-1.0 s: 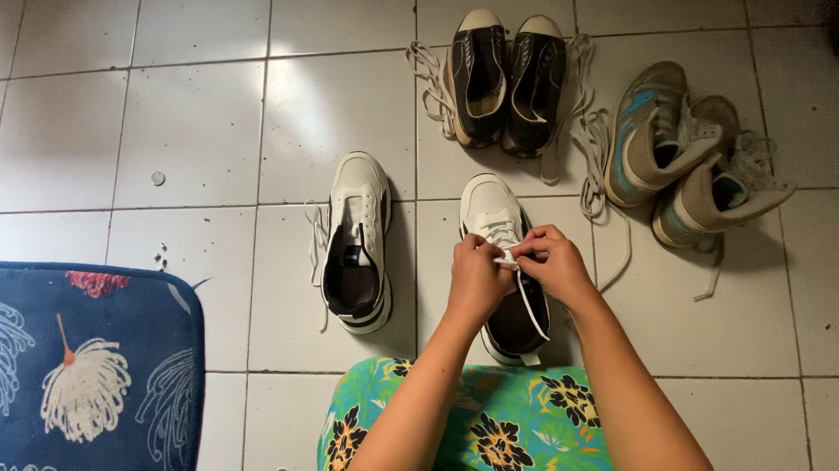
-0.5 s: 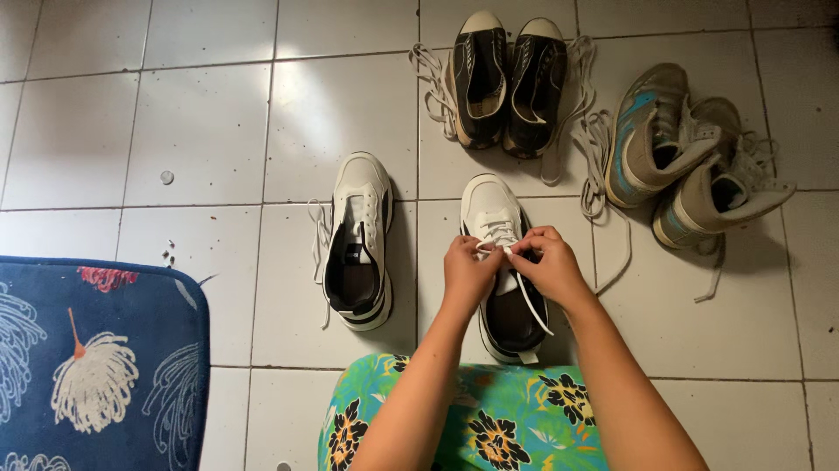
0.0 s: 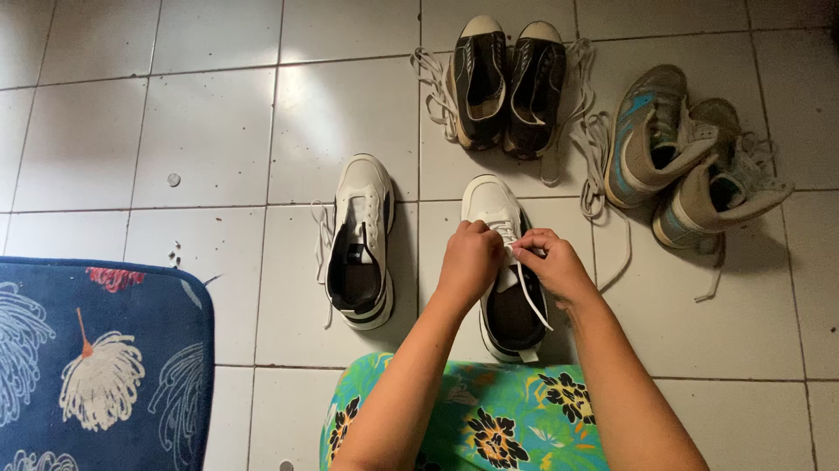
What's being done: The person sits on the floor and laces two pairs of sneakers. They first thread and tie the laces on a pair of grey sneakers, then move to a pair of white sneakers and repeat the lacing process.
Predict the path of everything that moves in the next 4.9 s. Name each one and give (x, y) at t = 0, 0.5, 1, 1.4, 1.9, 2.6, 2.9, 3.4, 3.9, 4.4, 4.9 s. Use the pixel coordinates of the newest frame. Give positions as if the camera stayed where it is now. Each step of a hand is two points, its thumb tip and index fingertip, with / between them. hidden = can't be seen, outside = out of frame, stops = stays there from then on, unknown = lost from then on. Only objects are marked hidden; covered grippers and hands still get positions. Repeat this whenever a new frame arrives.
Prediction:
left hand: (496, 252)/(496, 250) (502, 259)/(498, 256) (502, 261)/(498, 260) (508, 260)/(500, 262) (505, 256)/(499, 263) (506, 257)/(500, 259) (510, 263)/(494, 255) (498, 266)/(499, 248) (506, 247)/(515, 245) (500, 242)/(509, 235) (509, 254)/(504, 253)
right hand: (516, 254)/(513, 249) (516, 262)/(512, 251) (516, 260)/(510, 248) (512, 260)/(508, 248) (513, 259)/(506, 247) (506, 255)/(513, 249) (539, 235)/(536, 236) (570, 304)/(567, 302) (516, 268)/(525, 245) (523, 269)/(531, 258) (529, 267)/(537, 260)

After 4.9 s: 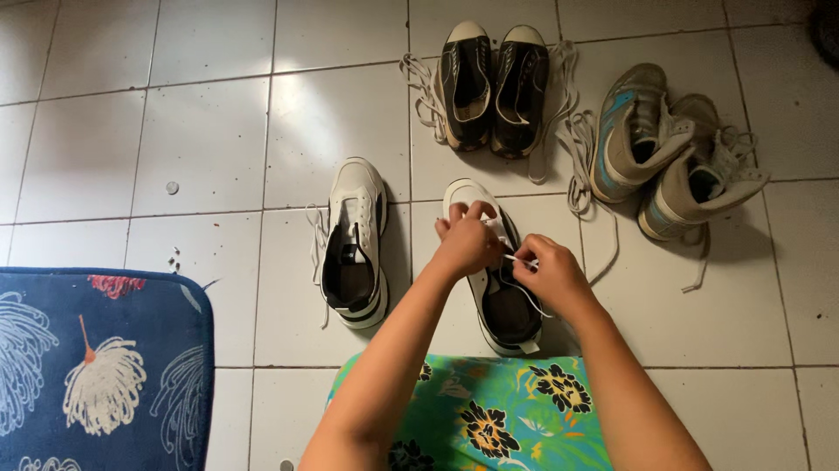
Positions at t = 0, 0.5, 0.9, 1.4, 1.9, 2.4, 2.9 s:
white shoelace: (509, 256) (507, 256) (494, 253) (490, 244) (479, 245) (486, 243) (487, 248)
left hand: (498, 251)/(494, 251) (501, 237)/(492, 238) (464, 221)/(461, 234) (501, 240)/(482, 235) (484, 274)/(482, 259) (489, 264)/(480, 259) (497, 260)/(487, 261)
right hand: (517, 263)/(524, 256) (520, 264)/(526, 258) (518, 265)/(522, 262) (505, 244)/(494, 223) (491, 254)/(480, 242) (501, 255)/(496, 244) (500, 255)/(502, 248)

